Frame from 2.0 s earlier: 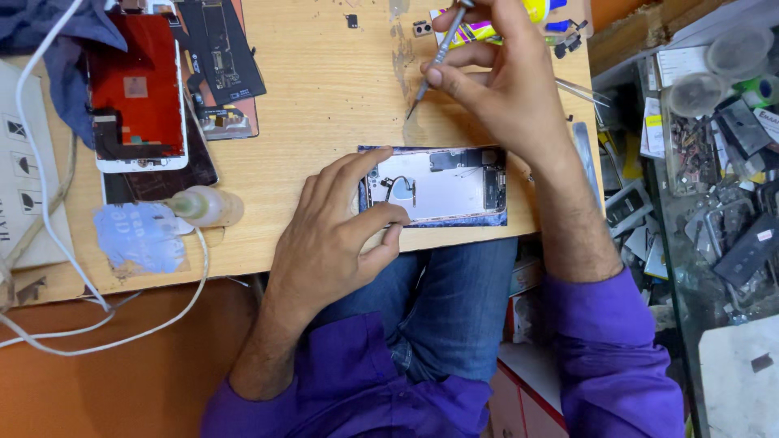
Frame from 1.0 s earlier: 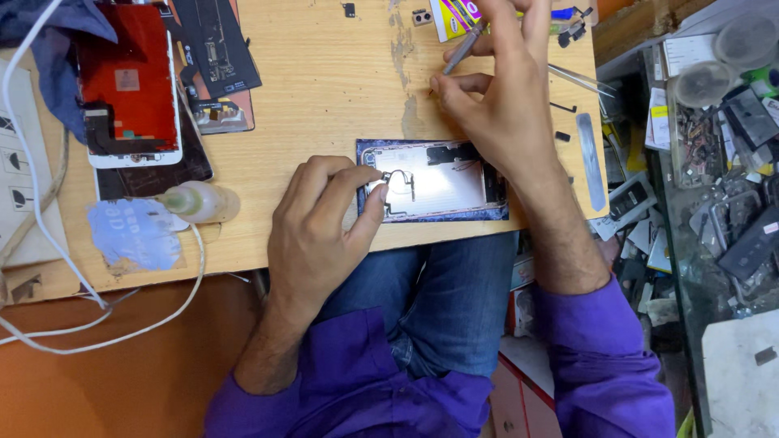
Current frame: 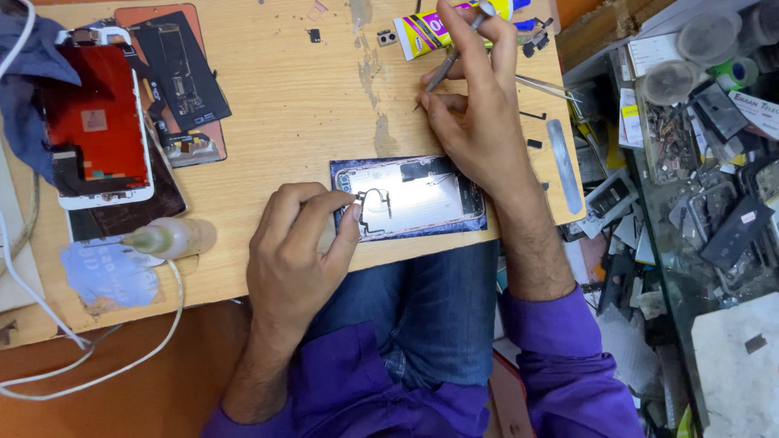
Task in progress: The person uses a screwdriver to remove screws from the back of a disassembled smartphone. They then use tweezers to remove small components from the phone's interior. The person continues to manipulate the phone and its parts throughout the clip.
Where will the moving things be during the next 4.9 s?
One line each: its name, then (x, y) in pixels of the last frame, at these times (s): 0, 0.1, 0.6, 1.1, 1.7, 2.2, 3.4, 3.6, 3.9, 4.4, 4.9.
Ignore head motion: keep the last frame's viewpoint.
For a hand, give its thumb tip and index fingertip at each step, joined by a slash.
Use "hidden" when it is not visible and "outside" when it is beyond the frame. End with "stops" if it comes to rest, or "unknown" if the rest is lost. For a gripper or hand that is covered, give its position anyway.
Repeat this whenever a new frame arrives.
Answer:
rose-gold phone housing: (409, 196) (409, 196) (409, 196) (409, 196) (409, 196) (409, 196) (431, 194) (439, 200) (439, 200) (434, 197) (432, 200)
silver precision screwdriver: (450, 58) (450, 62) (450, 64) (458, 95) (415, 163) (424, 170) (454, 198) (432, 206) (427, 206) (416, 202) (386, 199)
left hand: (354, 212)/(344, 199) (353, 210)/(344, 199) (356, 212)/(346, 199) (356, 215)/(342, 200) (356, 218)/(342, 206) (357, 214)/(344, 207) (366, 232)/(360, 157) (371, 231)/(375, 166) stops
right hand: (433, 95)/(449, 16) (432, 95)/(453, 14) (431, 98)/(446, 22) (419, 143)/(541, 25) (380, 201)/(480, 112) (382, 201)/(497, 130) (421, 212)/(516, 174) (406, 221)/(478, 186) (403, 220)/(470, 186) (399, 215)/(443, 178) (378, 199)/(398, 167)

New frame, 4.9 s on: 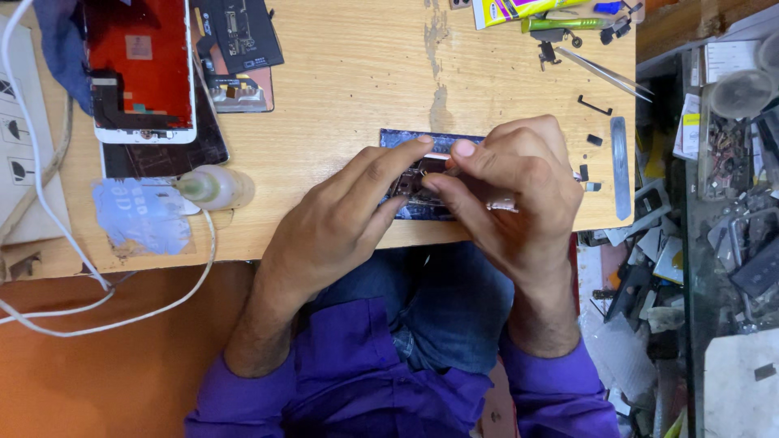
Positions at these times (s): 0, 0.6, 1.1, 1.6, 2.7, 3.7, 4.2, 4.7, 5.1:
silver precision screwdriver: (438, 176) (438, 178) (436, 177) (435, 176) (609, 94) (533, 110) (479, 151) (480, 156) (484, 157)
left hand: (406, 207)/(423, 140) (408, 204)/(420, 137) (407, 203)/(414, 138) (404, 205)/(414, 140) (400, 214)/(412, 134) (406, 198)/(395, 173) (400, 195)/(396, 180) stops
right hand: (426, 176)/(462, 144) (443, 159)/(467, 144) (440, 149)/(467, 134) (442, 149)/(464, 143) (674, 51)/(703, 19) (513, 129)/(615, 50) (469, 164)/(563, 93) (470, 165)/(564, 103) (470, 171)/(572, 110)

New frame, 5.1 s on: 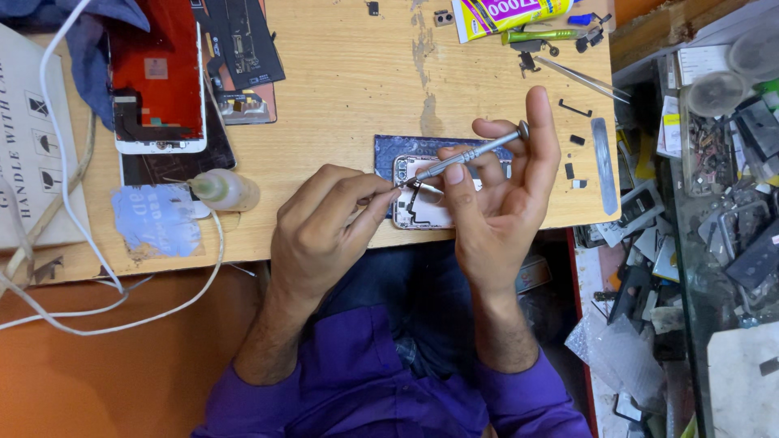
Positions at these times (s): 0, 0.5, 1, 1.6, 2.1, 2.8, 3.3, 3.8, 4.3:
silver precision screwdriver: (465, 157) (522, 167) (516, 141) (462, 179) (434, 177) (424, 178) (394, 175) stops
left hand: (394, 194)/(382, 183) (414, 236)/(406, 146) (397, 220)/(408, 143) (395, 213)/(400, 135) (390, 214)/(398, 138) (389, 211)/(398, 138) (385, 209)/(392, 133) (386, 214)/(388, 136) (388, 212)/(380, 127)
right hand: (453, 171)/(540, 110) (513, 169)/(616, 137) (497, 146)/(600, 98) (440, 194)/(522, 139) (419, 189)/(475, 133) (411, 186)/(453, 134) (407, 150)/(411, 124) (397, 150)/(400, 121) (400, 145)/(393, 103)

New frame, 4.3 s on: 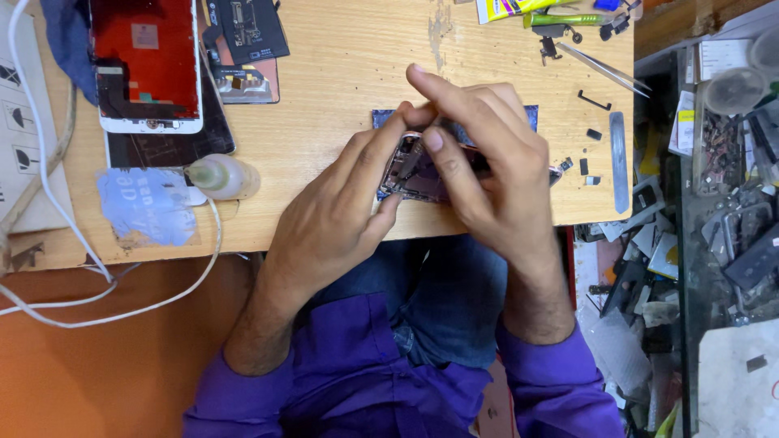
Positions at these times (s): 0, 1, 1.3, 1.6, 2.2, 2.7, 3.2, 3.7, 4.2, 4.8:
rose-gold phone housing: (467, 174) (465, 169) (464, 170) (461, 174) (477, 267) (471, 292) (465, 298) (451, 286) (462, 213) (486, 149)
silver precision screwdriver: (419, 161) (410, 156) (608, 99) hidden hidden hidden hidden hidden hidden (595, 192)
left hand: (399, 201)/(398, 108) (400, 203)/(390, 99) (398, 202)/(405, 107) (390, 194)/(409, 103) (437, 301)/(443, 207) (437, 319)/(445, 226) (434, 334)/(445, 226) (430, 312)/(438, 195) (414, 225)/(429, 167) (439, 136)/(503, 111)
right hand: (420, 130)/(418, 82) (409, 129)/(408, 91) (634, 53)/(649, 3) (493, 154)/(496, 127) (509, 242)/(504, 234) (506, 265)/(498, 257) (496, 273)/(487, 266) (482, 265)/(473, 257) (515, 240)/(516, 221) (542, 184)/(557, 164)

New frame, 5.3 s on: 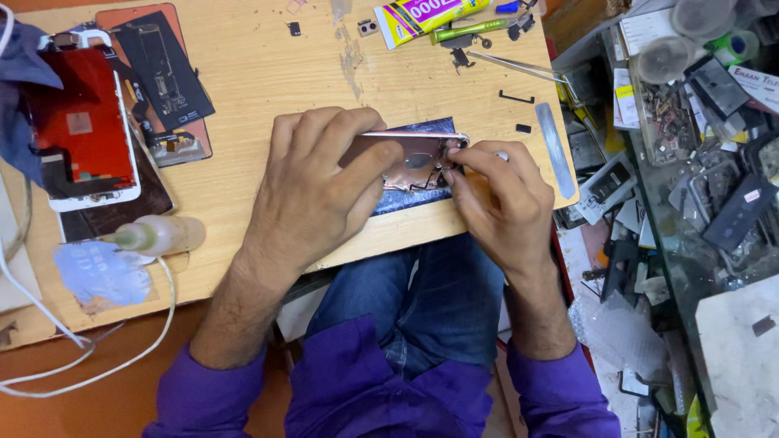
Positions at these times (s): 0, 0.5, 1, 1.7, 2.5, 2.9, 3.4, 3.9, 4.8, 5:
silver precision screwdriver: (500, 157) (478, 171) (461, 155) (516, 199) (608, 234) (346, 22) (327, 32) (544, 66) (473, 170) (473, 170)
left hand: (383, 176)/(392, 148) (387, 184)/(392, 158) (388, 180)/(393, 154) (386, 197)/(397, 166) (396, 201)/(387, 190) (384, 213)/(375, 202) (385, 210)/(374, 203) (389, 198)/(386, 188) (396, 199)/(390, 183) (397, 198)/(392, 184)
right hand: (451, 175)/(459, 153) (453, 177)/(431, 164) (467, 182)/(454, 169) (480, 207)/(480, 188) (578, 233)/(674, 232) (345, 52)/outside (325, 57)/outside (525, 82)/outside (443, 184)/(559, 136) (443, 185)/(556, 141)

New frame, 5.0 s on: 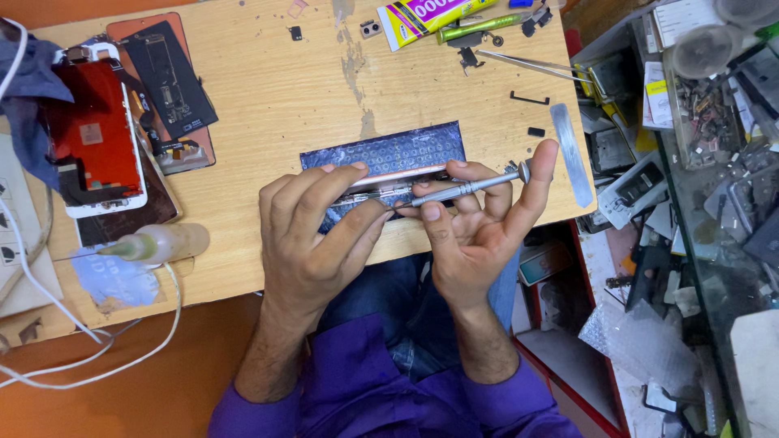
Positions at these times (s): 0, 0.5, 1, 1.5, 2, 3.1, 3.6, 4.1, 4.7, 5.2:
rose-gold phone housing: (382, 189) (382, 188) (377, 180) stops
silver precision screwdriver: (463, 189) (464, 189) (491, 181) (473, 181) (469, 181) (420, 172) (423, 167) (422, 165) (427, 162) (480, 156)
left hand: (385, 215)/(378, 204) (388, 216)/(380, 202) (395, 222)/(394, 198) (399, 224)/(395, 195) (399, 224)/(394, 194) (395, 228)/(386, 198) (392, 229)/(384, 195) (394, 230)/(383, 196) stops
right hand: (431, 204)/(551, 161) (433, 205)/(549, 161) (464, 188)/(563, 172) (444, 192)/(524, 175) (441, 192)/(519, 176) (408, 174)/(423, 150) (414, 163)/(427, 146) (409, 158)/(428, 148) (412, 159)/(436, 146) (473, 131)/(539, 91)

